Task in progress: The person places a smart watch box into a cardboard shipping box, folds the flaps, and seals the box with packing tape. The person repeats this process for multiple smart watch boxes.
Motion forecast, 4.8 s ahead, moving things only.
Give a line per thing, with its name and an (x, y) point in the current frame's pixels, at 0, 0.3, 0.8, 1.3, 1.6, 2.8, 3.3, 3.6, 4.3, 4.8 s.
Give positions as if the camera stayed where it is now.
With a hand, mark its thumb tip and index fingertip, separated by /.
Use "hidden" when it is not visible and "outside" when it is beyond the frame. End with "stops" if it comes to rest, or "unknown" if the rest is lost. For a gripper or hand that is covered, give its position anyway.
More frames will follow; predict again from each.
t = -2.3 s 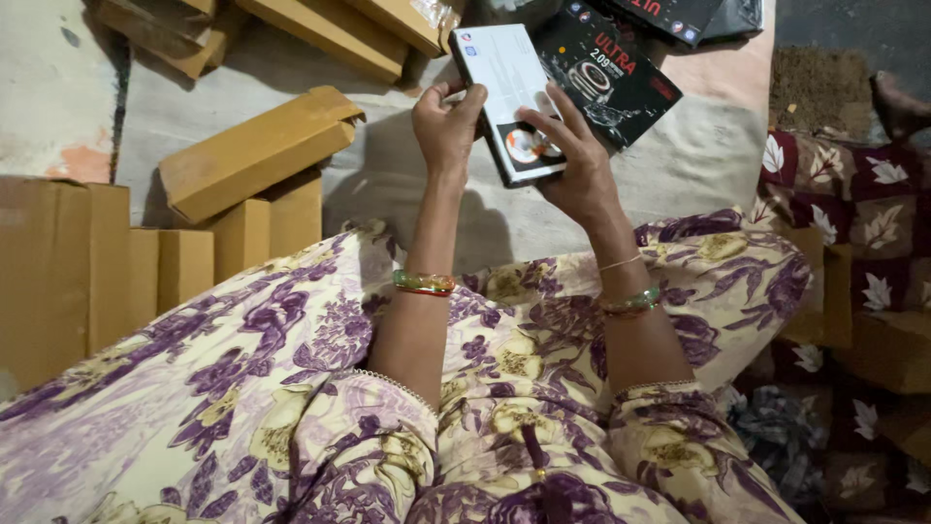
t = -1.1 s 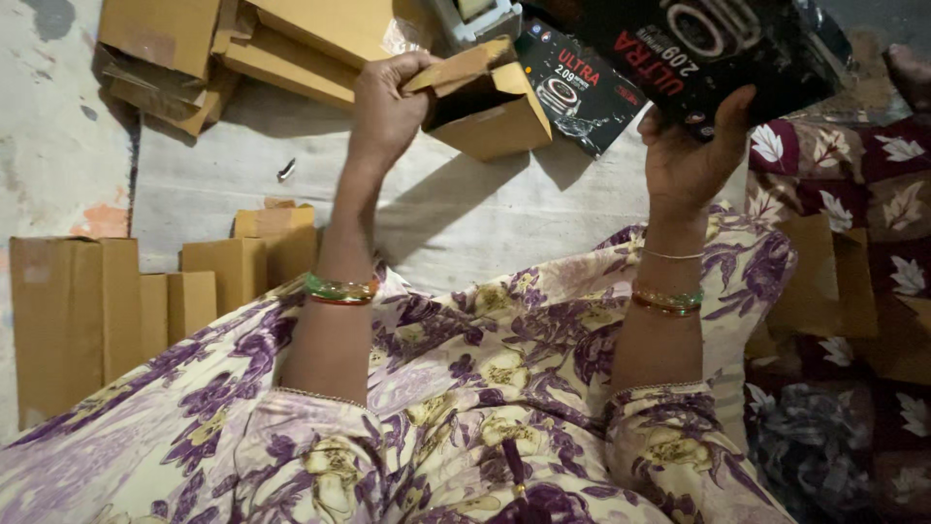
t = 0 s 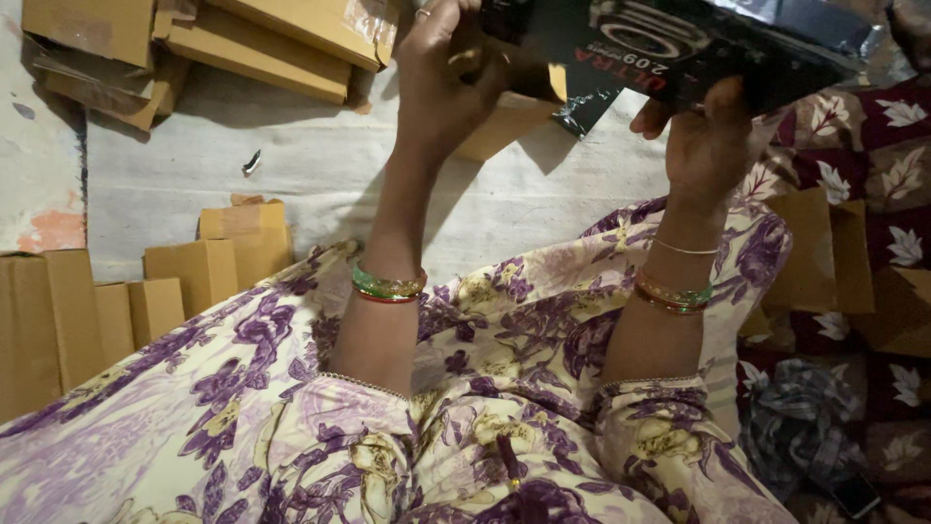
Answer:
black smart watch box: (676, 51) (662, 55) (659, 65) (652, 90) (539, 74) (473, 92) hidden hidden hidden hidden
brown cardboard shipping box: (512, 109) (517, 117) (521, 126) (526, 125) (496, 134) (457, 113) stops
left hand: (483, 52)/(483, 17) (498, 68)/(508, 41) (510, 87)/(519, 42) (499, 98)/(520, 43) (467, 85)/(488, 39) (446, 91)/(404, 42) (443, 90)/(448, 72) (439, 87)/(446, 84) (448, 95)/(445, 101) (475, 108)/(447, 98)
right hand: (727, 90)/(707, 72) (714, 92)/(728, 64) (722, 112)/(734, 82) (701, 111)/(733, 70) (603, 71)/outside (504, 84)/(507, 46) (502, 87)/(498, 69) (492, 107)/(495, 79) (490, 110)/(501, 102) (484, 103)/(499, 103)

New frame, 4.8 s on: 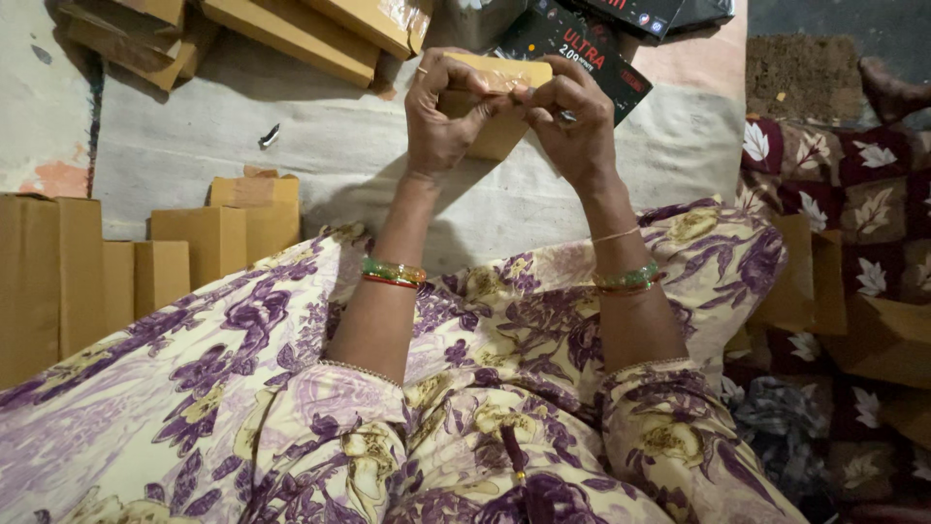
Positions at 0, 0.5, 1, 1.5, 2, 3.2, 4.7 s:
brown cardboard shipping box: (499, 105) (512, 83) (510, 74) (503, 74) (501, 77) (496, 86) (481, 87)
left hand: (510, 102)/(483, 89) (505, 97)/(493, 82) (516, 90)/(497, 72) (505, 87)/(487, 67) (498, 83)/(487, 62) (505, 66)/(495, 55) (460, 34)/(465, 22)

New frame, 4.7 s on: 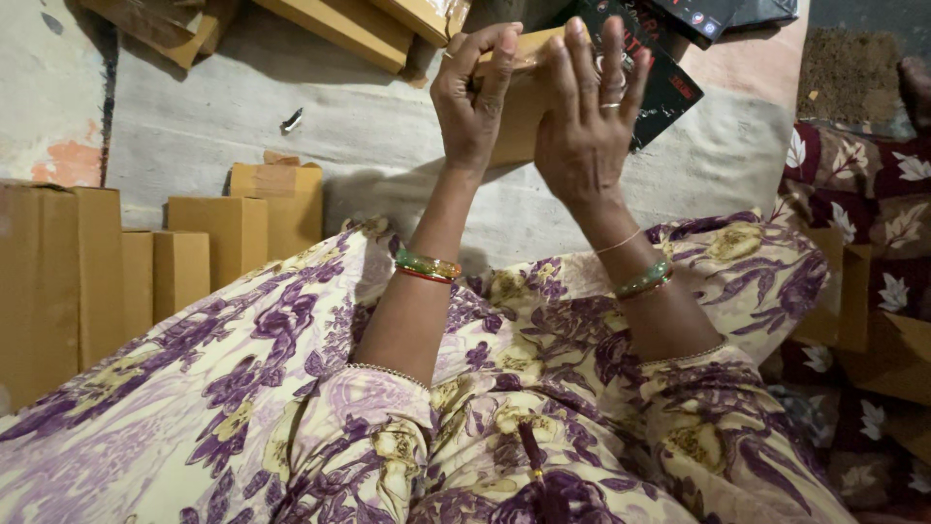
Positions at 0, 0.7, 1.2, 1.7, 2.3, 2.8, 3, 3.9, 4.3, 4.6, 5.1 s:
brown cardboard shipping box: (524, 99) (521, 116) (534, 111) (542, 112) (543, 124) (557, 119) (493, 137) (485, 147) (494, 120) (472, 157) (477, 154)
left hand: (508, 44)/(513, 31) (510, 63)/(510, 52) (539, 89)/(525, 73) (549, 101)/(528, 74) (547, 111)/(537, 86) (496, 113)/(436, 74) (438, 118)/(417, 114) (419, 124)/(416, 114) (347, 68)/(395, 55) (356, 102)/(361, 88) (470, 132)/(417, 91)
right hand: (563, 93)/(564, 40) (518, 89)/(520, 60) (561, 83)/(553, 46) (551, 104)/(559, 73) (550, 113)/(558, 89) (608, 93)/(621, 75) (559, 134)/(575, 133) (498, 141)/(540, 88) (656, 85)/(604, 116) (546, 116)/(546, 106) (456, 196)/(486, 118)

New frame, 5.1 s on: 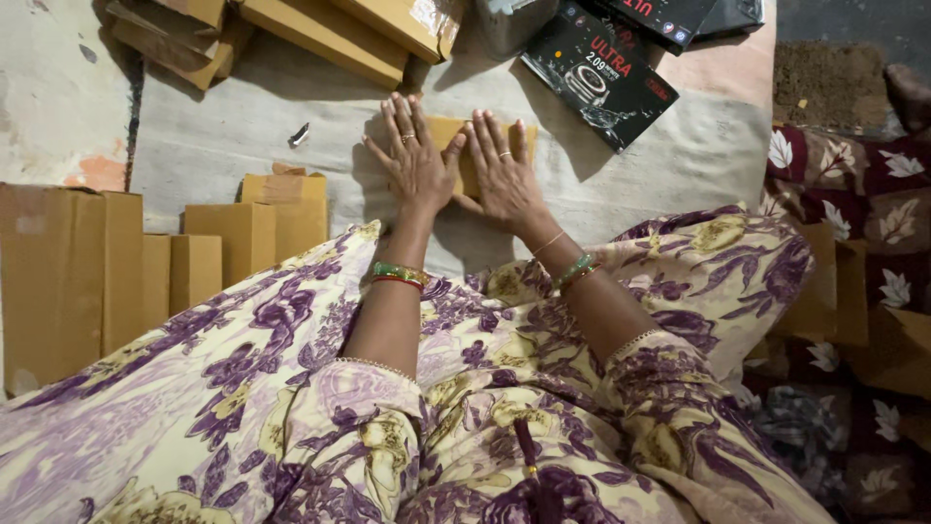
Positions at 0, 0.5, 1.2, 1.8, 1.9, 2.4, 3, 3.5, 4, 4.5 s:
brown cardboard shipping box: (465, 156) (465, 162) (470, 159) (836, 94) outside hidden hidden hidden hidden hidden
black smart watch box: (599, 77) (599, 77) (599, 77) (599, 77) (599, 77) (599, 77) (580, 66) (555, 93) (543, 102) (534, 85)
left hand: (459, 136)/(408, 99) (412, 131)/(388, 129) (415, 127)/(403, 131) (454, 118)/(460, 127) (455, 133)/(460, 132) (450, 148)/(452, 147) (449, 140)/(452, 141) (449, 124)/(456, 134) (514, 122)/(514, 89) (465, 60)/(476, 46)
right hand: (448, 195)/(473, 122) (496, 162)/(547, 123) (524, 150)/(546, 121) (880, 146)/(884, 141) (920, 203)/(928, 196) (874, 134)/(884, 116) (582, 133)/(620, 31) (635, 121)/(534, 114) (616, 112)/(524, 119) (608, 123)/(608, 99)

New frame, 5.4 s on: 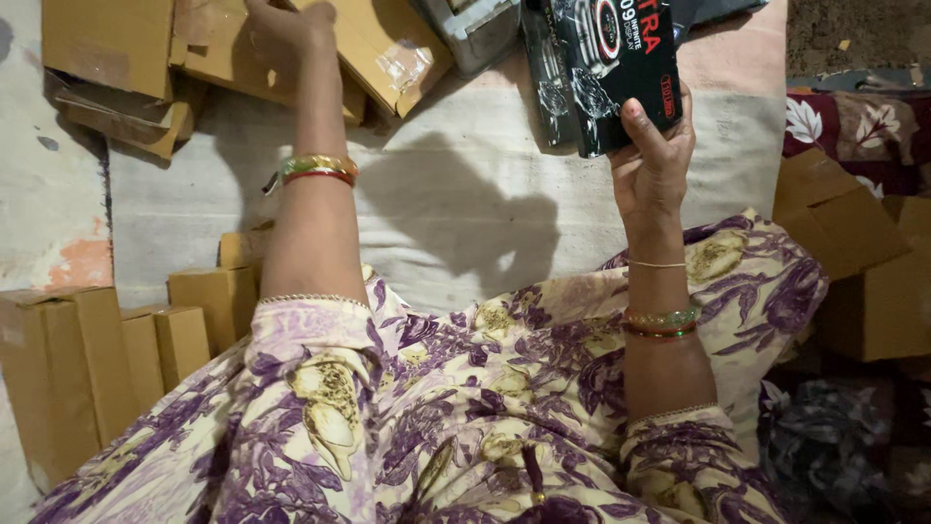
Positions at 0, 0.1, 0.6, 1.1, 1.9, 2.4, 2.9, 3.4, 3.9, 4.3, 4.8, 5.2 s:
black smart watch box: (618, 61) (619, 63) (635, 63) (660, 84) (649, 81) (614, 107) (617, 125) (617, 154) (493, 153) (437, 151) (453, 164) hidden
brown cardboard shipping box: (375, 47) (375, 47) (358, 32) (439, 166) (466, 174) (483, 187) (485, 193) (491, 193) (478, 193) (439, 183) (460, 181) (448, 186)
left hand: (324, 6)/outside (353, 21)/(280, 11) (379, 67)/(321, 23) (439, 130)/(375, 112) (465, 141)/(446, 102) (438, 138)/(437, 135) (446, 158)/(462, 117) (464, 176)/(476, 120) (439, 172)/(455, 122) (368, 141)/(380, 117) (401, 146)/(374, 121) (391, 157)/(402, 142)
right hand: (630, 104)/(653, 72) (631, 103)/(655, 73) (647, 104)/(675, 74) (714, 112)/(699, 82) (760, 143)/(910, 75) (729, 135)/(835, 76) (721, 137)/(769, 70) (644, 155)/(689, 90) (488, 165)/(486, 93) (510, 120)/(520, 71) (498, 139)/(490, 116) (477, 174)/(470, 132)

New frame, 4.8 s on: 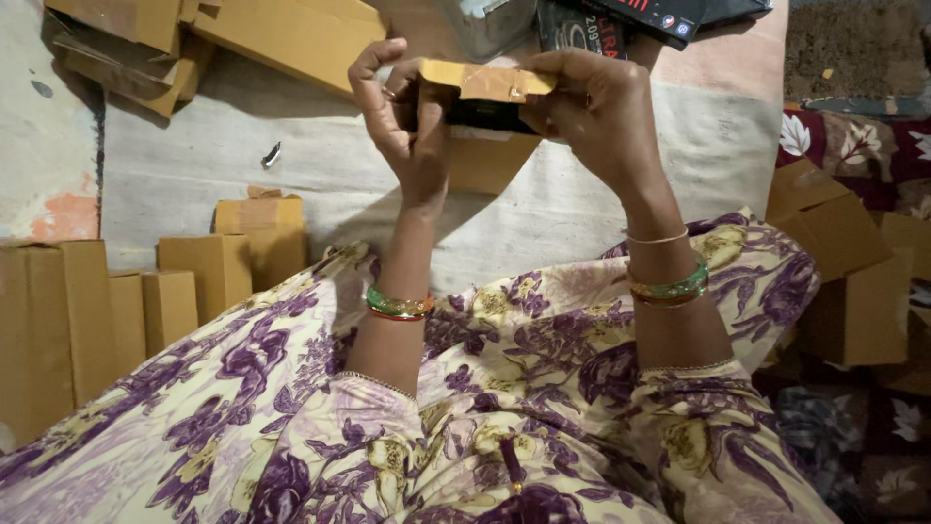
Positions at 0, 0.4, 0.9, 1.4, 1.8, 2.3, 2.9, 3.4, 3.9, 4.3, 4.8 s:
brown cardboard shipping box: (484, 138) (472, 142) (477, 137) (479, 140) (479, 139) (472, 141) (472, 144) (473, 136) (470, 127) stops
left hand: (433, 93)/(410, 62) (420, 105)/(434, 88) (455, 114)/(436, 69) (454, 106)/(445, 72) (455, 109)/(442, 73) (442, 98)/(441, 89) (447, 107)/(445, 102) (458, 107)/(443, 107) (452, 104)/(440, 105) (450, 98)/(438, 97) (464, 98)/(452, 98)
right hand: (528, 95)/(522, 71) (507, 125)/(503, 83) (504, 107)/(500, 65) (505, 118)/(498, 63) (510, 107)/(501, 71) (501, 105)/(494, 79) (499, 137)/(488, 108) (530, 42)/(527, 23) outside outside (531, 26)/(539, 25)

